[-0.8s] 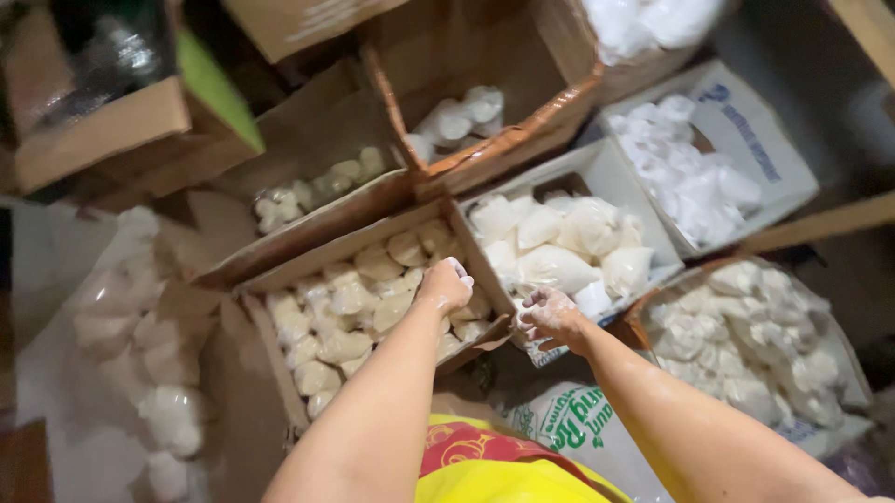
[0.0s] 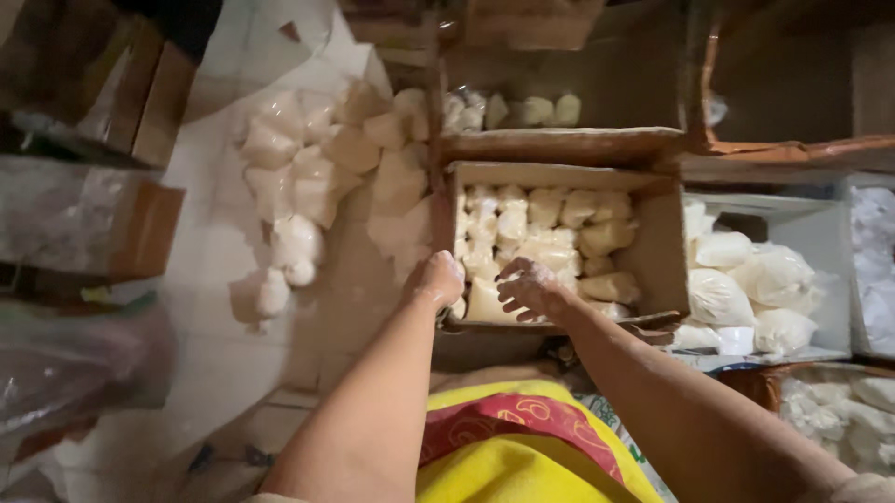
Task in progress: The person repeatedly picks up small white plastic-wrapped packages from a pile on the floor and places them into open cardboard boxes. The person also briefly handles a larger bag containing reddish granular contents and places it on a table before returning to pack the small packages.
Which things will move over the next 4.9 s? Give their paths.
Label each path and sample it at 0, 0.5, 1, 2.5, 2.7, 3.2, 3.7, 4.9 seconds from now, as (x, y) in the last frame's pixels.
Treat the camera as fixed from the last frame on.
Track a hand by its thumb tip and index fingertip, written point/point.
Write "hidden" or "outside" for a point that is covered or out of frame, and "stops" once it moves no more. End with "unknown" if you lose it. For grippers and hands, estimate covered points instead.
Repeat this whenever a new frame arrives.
white plastic-wrapped package: (389, 232) (389, 232) (389, 232) (389, 232) (389, 232) (367, 274) (349, 281) (320, 218)
plump white plastic-wrapped package: (421, 224) (421, 224) (421, 224) (421, 224) (421, 224) (421, 224) (382, 264) (377, 238)
pointed white plastic-wrapped package: (410, 263) (410, 263) (410, 263) (410, 263) (410, 263) (410, 263) (367, 320) (381, 294)
left hand: (456, 271)/(450, 269) (356, 271)/(358, 267) (339, 245)/(336, 242) (370, 246)/(352, 241) (370, 246)/(349, 240) (375, 256)/(352, 247) (343, 260)/(330, 259) (334, 220)/(331, 227)
right hand: (500, 287)/(503, 277) (398, 267)/(400, 256) (390, 227)/(393, 222) (369, 268)/(399, 249) (372, 265)/(391, 237) (377, 291)/(383, 264) (371, 274)/(374, 259) (361, 249)/(359, 239)

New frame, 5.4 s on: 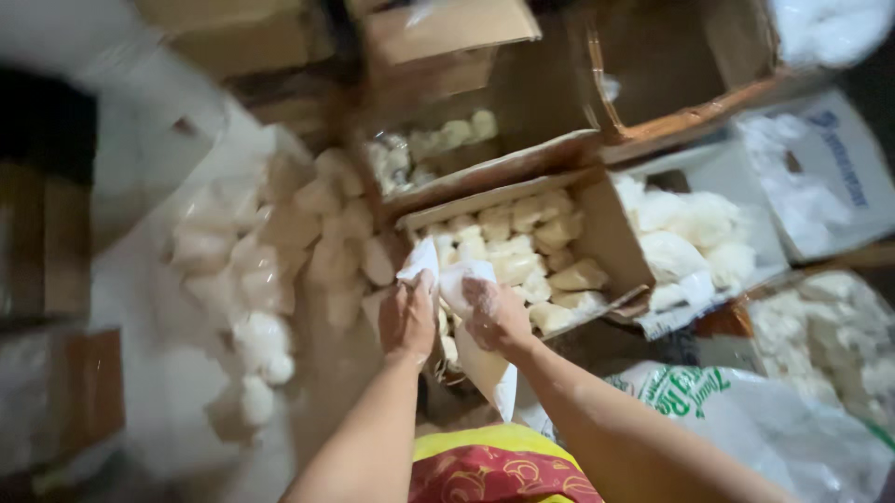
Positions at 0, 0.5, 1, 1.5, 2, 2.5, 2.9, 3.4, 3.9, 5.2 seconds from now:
white plastic-wrapped package: (420, 265) (750, 342) outside outside outside outside outside outside outside outside
plump white plastic-wrapped package: (467, 285) (766, 376) outside outside outside outside outside outside outside outside
pointed white plastic-wrapped package: (488, 367) (837, 485) outside outside outside outside outside outside stops
left hand: (426, 288)/(429, 281) (692, 354)/(694, 315) (886, 404)/(893, 373) outside (894, 325)/(885, 286) outside outside outside outside outside
right hand: (474, 315)/(466, 286) (730, 399)/(729, 382) outside outside outside outside outside outside outside outside

